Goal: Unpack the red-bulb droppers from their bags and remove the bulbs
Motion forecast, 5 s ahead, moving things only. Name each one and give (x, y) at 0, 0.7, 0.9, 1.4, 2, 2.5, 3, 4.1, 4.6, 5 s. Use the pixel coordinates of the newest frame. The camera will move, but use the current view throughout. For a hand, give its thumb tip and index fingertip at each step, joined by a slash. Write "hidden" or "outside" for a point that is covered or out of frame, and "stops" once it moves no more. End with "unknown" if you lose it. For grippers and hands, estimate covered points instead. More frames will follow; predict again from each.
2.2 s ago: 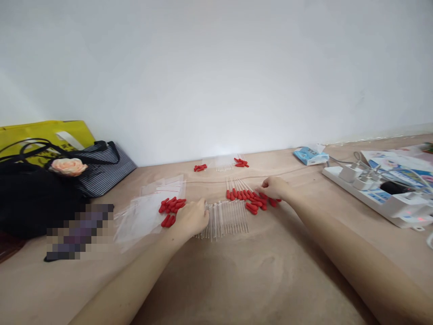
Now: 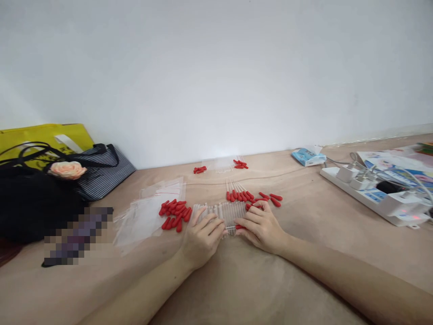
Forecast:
clear dropper tube: (227, 228) (227, 235) (227, 235) (219, 219) (227, 199) (227, 211) hidden hidden hidden hidden
red rubber bulb: (239, 227) (240, 235) (242, 235) (260, 196) (272, 190) hidden hidden hidden hidden hidden
clear dropper tube: hidden hidden hidden hidden hidden hidden (245, 186) (226, 236) (215, 225) (210, 192)
red rubber bulb: hidden hidden hidden hidden hidden hidden hidden (236, 236) (253, 216) (271, 185)
left hand: (224, 228)/(228, 228) (223, 234)/(227, 236) (223, 235)/(227, 235) (212, 222)/(215, 224) (224, 207)/(228, 207) (225, 213)/(227, 208) (210, 209)/(212, 204) (226, 236)/(231, 233) (208, 225)/(213, 224) (216, 194)/(218, 191)
right hand: (236, 231)/(234, 225) (240, 239)/(240, 235) (242, 237)/(244, 236) (263, 198)/(261, 202) (272, 190)/(272, 191) (250, 190)/(255, 193) (247, 188)/(250, 192) (236, 236)/(235, 234) (255, 217)/(251, 215) (270, 187)/(268, 186)

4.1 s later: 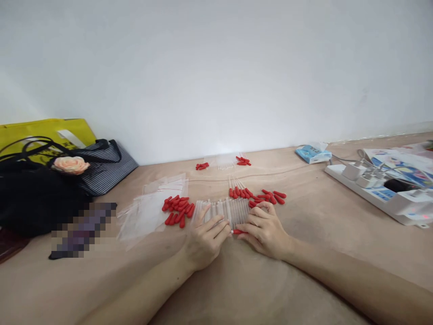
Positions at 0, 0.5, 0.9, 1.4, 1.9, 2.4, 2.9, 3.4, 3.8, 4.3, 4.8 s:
clear dropper tube: (228, 232) (218, 221) (212, 188) (230, 200) hidden hidden hidden hidden hidden hidden hidden
red rubber bulb: (238, 232) (256, 212) (274, 182) (262, 185) hidden hidden hidden hidden hidden hidden hidden
clear dropper tube: hidden hidden hidden hidden hidden (243, 183) (251, 163) (233, 218) (232, 228) (231, 229) (220, 218)
red rubber bulb: hidden hidden hidden hidden hidden hidden (258, 175) (248, 216) (242, 227) (242, 229) (254, 216)
left hand: (228, 232)/(233, 230) (210, 221)/(215, 220) (218, 190)/(220, 187) (232, 203)/(234, 200) (225, 213)/(225, 210) (237, 247)/(252, 237) (241, 228)/(256, 224) (225, 220)/(227, 214) (231, 228)/(234, 224) (229, 228)/(230, 230) (218, 219)/(220, 222)
right hand: (238, 232)/(237, 230) (258, 213)/(254, 211) (273, 184)/(270, 183) (258, 188)/(259, 190) (250, 186)/(253, 189) (247, 188)/(252, 192) (259, 175)/(259, 179) (249, 217)/(246, 215) (244, 230)/(240, 224) (249, 225)/(246, 228) (257, 219)/(254, 222)

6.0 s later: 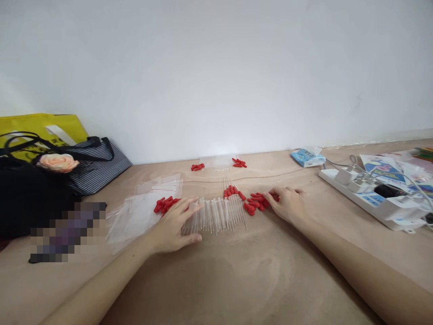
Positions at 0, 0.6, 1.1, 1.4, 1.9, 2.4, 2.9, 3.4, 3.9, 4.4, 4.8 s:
clear dropper tube: hidden (234, 184) (230, 174) (225, 216) (221, 227) (220, 229) (208, 224) (211, 193) (222, 200) hidden hidden
red rubber bulb: hidden hidden (240, 182) (239, 216) (229, 226) (229, 229) (241, 217) (261, 182) (256, 196) hidden hidden
left hand: (201, 236)/(204, 207) (202, 230)/(211, 213) (196, 219)/(204, 210) (213, 226)/(220, 211) (219, 227)/(224, 227) (218, 229)/(227, 227) (204, 224)/(210, 224) (215, 198)/(216, 201) (225, 203)/(224, 201) (221, 203)/(220, 197) (199, 217)/(201, 214)
right hand: (266, 194)/(268, 199) (240, 191)/(248, 198) (242, 185)/(244, 189) (244, 216)/(244, 219) (236, 223)/(229, 221) (238, 228)/(233, 228) (247, 218)/(242, 217) (262, 187)/(262, 188) (255, 201)/(259, 199) (242, 188)/(246, 191) (234, 192)/(236, 191)

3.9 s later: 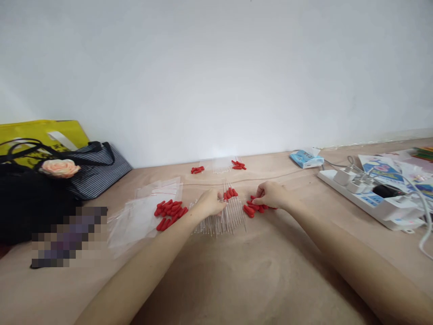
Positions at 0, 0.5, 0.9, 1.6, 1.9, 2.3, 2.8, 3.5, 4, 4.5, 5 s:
clear dropper tube: hidden hidden (230, 186) (221, 215) (222, 226) (222, 227) (208, 220) (189, 208) (190, 215) hidden hidden
red rubber bulb: hidden hidden (235, 194) (236, 215) (230, 225) (230, 227) (240, 219) (268, 184) (268, 189) hidden hidden
left hand: (225, 206)/(224, 204) (220, 206)/(220, 200) (199, 220)/(201, 217) (210, 224)/(213, 209) (222, 226)/(227, 224) (220, 227)/(228, 226) (207, 219)/(211, 221) (192, 207)/(191, 207) (193, 208)/(192, 203) (216, 229)/(220, 223) (214, 224)/(216, 221)
right hand: (255, 203)/(258, 201) (241, 191)/(245, 194) (234, 194)/(236, 193) (241, 218)/(232, 214) (235, 227)/(224, 222) (238, 224)/(229, 225) (244, 221)/(238, 221) (266, 186)/(265, 186) (264, 190)/(266, 194) (244, 187)/(245, 187) (232, 187)/(230, 188)

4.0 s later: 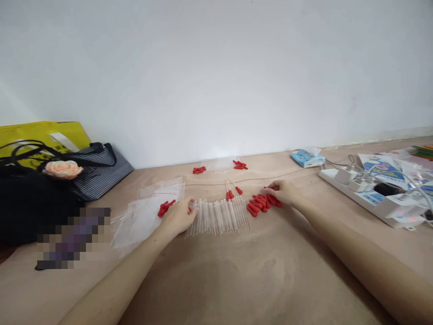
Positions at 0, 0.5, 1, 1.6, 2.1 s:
red-bulb dropper: (236, 187) (236, 187) (235, 183) (225, 217) (230, 223)
left hand: (196, 208)/(195, 203) (220, 228)/(223, 223) (218, 223)/(220, 220) (218, 216)/(219, 214) (224, 224)/(230, 219)
right hand: (266, 190)/(268, 193) (246, 186)/(247, 186) (235, 187)/(233, 187) (238, 220)/(233, 219) (239, 223)/(233, 222)

